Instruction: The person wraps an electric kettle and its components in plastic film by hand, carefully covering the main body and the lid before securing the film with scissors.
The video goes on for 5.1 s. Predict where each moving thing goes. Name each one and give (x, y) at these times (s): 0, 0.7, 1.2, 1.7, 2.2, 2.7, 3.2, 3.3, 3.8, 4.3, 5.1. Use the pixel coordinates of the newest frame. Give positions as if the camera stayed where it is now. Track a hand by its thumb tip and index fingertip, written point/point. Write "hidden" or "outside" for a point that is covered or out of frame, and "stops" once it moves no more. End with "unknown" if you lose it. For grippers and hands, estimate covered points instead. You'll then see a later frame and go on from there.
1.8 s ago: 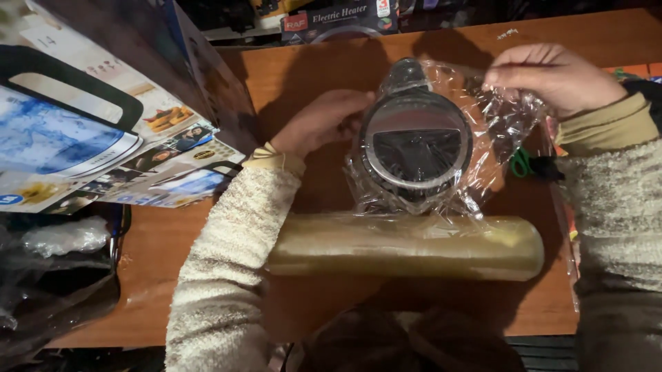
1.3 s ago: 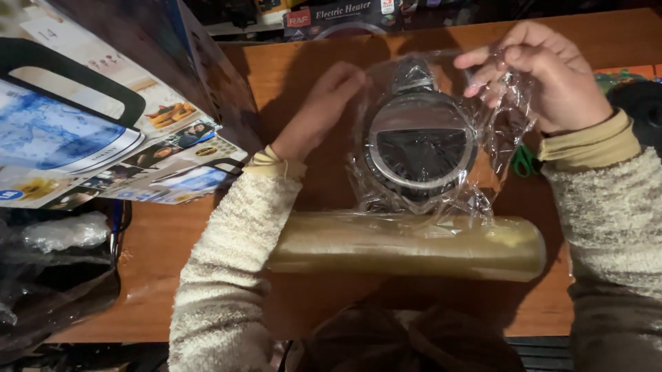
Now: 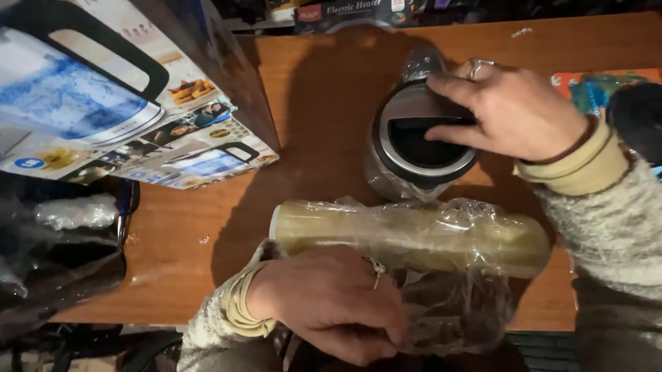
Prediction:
glass electric kettle with black lid: (422, 134) (430, 133) (429, 101) (425, 104) (391, 105) (375, 111) (392, 116) (398, 120) (419, 140) stops
sheet of clear plastic film: (455, 289) (454, 297) (438, 294) (437, 290) (440, 301) (428, 310) (422, 328) (424, 325) (434, 259) (454, 154) (459, 116)
left hand: (380, 349)/(379, 342) (386, 348)/(380, 338) (371, 343)/(369, 337) (364, 338)/(362, 332) (362, 333)/(357, 327) (337, 288)/(330, 283) (339, 296)/(330, 294) (344, 285)/(334, 281) (376, 182)/(367, 173) (339, 102)/(327, 94) outside
right hand: (433, 134)/(436, 77) (516, 47)/(514, 36) (520, 59)/(515, 99) (500, 139)/(492, 101) (403, 187)/(425, 125) (426, 145)/(452, 72) (415, 160)/(407, 88) (418, 164)/(407, 98) (448, 351)/(502, 237) (634, 137)/(643, 128) (661, 5)/outside

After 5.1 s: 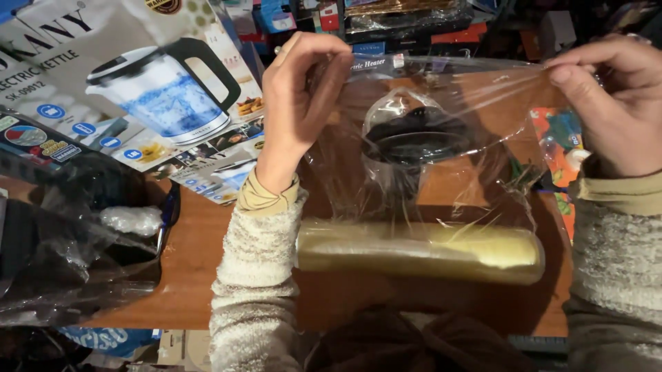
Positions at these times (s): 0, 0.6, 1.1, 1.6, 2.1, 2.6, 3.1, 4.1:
glass electric kettle with black lid: (405, 143) (405, 143) (405, 143) (408, 140) (419, 151) (433, 154) (430, 157) (435, 144)
sheet of clear plastic film: (434, 134) (425, 155) (417, 159) (416, 168) (427, 176) (445, 178) (430, 176) (450, 174)
left hand: (344, 58)/(340, 51) (357, 90)/(354, 85) (353, 118)/(350, 115) (399, 145)/(397, 109) (396, 162)/(390, 126) (383, 193)/(378, 164) (368, 180)/(369, 172) (452, 171)/(432, 109)
right hand: (554, 69)/(558, 65) (503, 110)/(496, 104) (497, 121)/(494, 118) (446, 133)/(456, 104) (487, 147)/(487, 137) (505, 146)/(509, 141) (478, 144)/(486, 130) (470, 129)/(465, 117)

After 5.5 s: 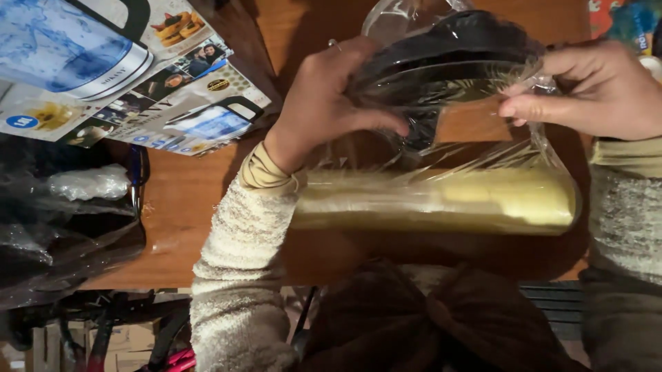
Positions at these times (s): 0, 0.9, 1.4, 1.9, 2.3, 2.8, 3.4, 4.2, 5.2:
glass electric kettle with black lid: (429, 72) (431, 58) (429, 61) (426, 73) (429, 72) (432, 77) (438, 66) (429, 61) (426, 62)
sheet of clear plastic film: (455, 103) (461, 89) (458, 90) (443, 102) (446, 101) (431, 126) (432, 113) (427, 103) (423, 106)
left hand: (406, 135)/(390, 56) (395, 118)/(389, 59) (393, 113)/(369, 66) (392, 126)/(360, 80) (387, 124)/(372, 68) (454, 65)/outside outside outside (358, 26)/(362, 38)
right hand: (520, 113)/(513, 106) (556, 80)/(539, 87) (520, 102)/outside (501, 96)/(510, 86) (525, 93)/(514, 85) (429, 95)/outside outside/(514, 5) outside (501, 6)/outside

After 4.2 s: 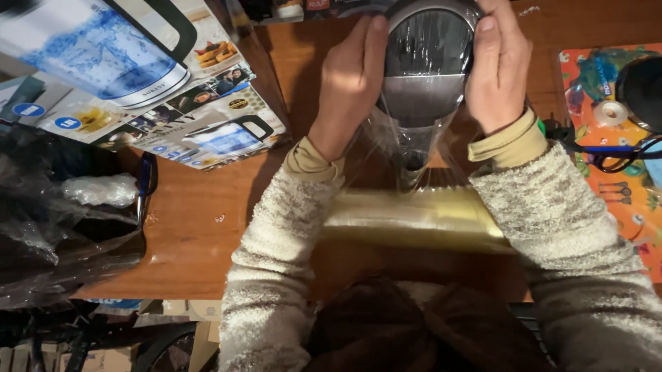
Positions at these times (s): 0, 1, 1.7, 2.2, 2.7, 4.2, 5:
roll of plastic film: (414, 219) (414, 219) (414, 219) (414, 219) (414, 219) (435, 219) (428, 227)
green-handled scissors: (538, 126) (538, 126) (538, 126) (538, 126) hidden (557, 115) (547, 125)
left hand: (379, 23)/(383, 32) (365, 53)/(368, 63) (360, 81)/(359, 94) (361, 86)/(359, 97) (364, 59)/(353, 32) (411, 204)/(405, 170) (448, 216)/(453, 194)
right hand: (494, 21)/(469, 5) (481, 43)/(470, 29) (474, 71)/(473, 51) (477, 83)/(473, 73) (514, 55)/(529, 18) (546, 140)/(550, 125) (545, 154)/(552, 160)

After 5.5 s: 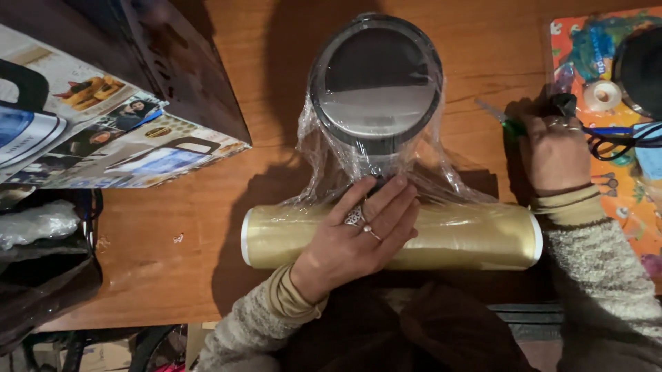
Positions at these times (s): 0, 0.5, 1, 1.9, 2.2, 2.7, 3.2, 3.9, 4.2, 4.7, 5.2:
roll of plastic film: (391, 237) (391, 239) (378, 240) (383, 238) (385, 236) (398, 251) stops
green-handled scissors: (509, 123) (518, 160) (484, 181) (490, 189) (494, 183) (510, 177) (520, 183) (509, 188) (504, 188) (511, 187) (510, 188)
sheet of clear plastic film: (372, 139) (372, 139) (372, 139) (372, 139) (372, 139) (372, 139) (400, 136) (390, 144) stops
left hand: (410, 229)/(413, 206) (410, 229)/(413, 211) (402, 231)/(405, 210) (394, 237)/(392, 220) (396, 235)/(395, 218) (378, 221)/(356, 176) (363, 208)/(361, 198) (378, 216)/(393, 201) (380, 210)/(395, 202) (386, 208)/(399, 201) (388, 213)/(402, 203)
right hand: (520, 134)/(527, 117) (526, 201)/(501, 148) (523, 212)/(468, 167) (524, 213)/(480, 183) (519, 212)/(491, 192) (543, 204)/(501, 183) (551, 215)/(507, 191) (548, 218)/(498, 196) (542, 221)/(492, 198) (551, 219)/(500, 201) (558, 222)/(494, 205)

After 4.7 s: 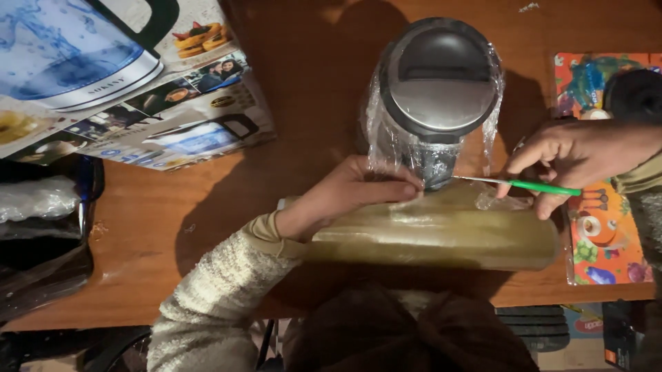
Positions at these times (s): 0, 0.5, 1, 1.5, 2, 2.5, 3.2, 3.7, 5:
roll of plastic film: (419, 234) (419, 234) (419, 234) (419, 234) (419, 234) (419, 234) (444, 241) (430, 227) (308, 254)
green-handled scissors: (517, 184) (518, 185) (503, 184) (492, 179) (466, 179) (437, 177) (581, 174) (504, 163) outside
sheet of clear plastic film: (430, 129) (429, 129) (428, 130) (433, 126) (419, 122) (419, 119) (461, 115) stops
left hand: (408, 193)/(419, 188) (410, 197)/(422, 190) (406, 196)/(419, 189) (409, 195)/(418, 188) (413, 195)/(426, 184) (415, 195)/(429, 187) (365, 233)/(362, 190) (336, 236)/(312, 180) (347, 232)/(278, 237)
right hand: (545, 216)/(499, 200) (552, 220)/(494, 203) (524, 218)/(484, 206) (510, 217)/(494, 201) (479, 216)/(513, 199) (444, 215)/(458, 198) (560, 188)/(575, 187) (509, 187)/(521, 179) outside

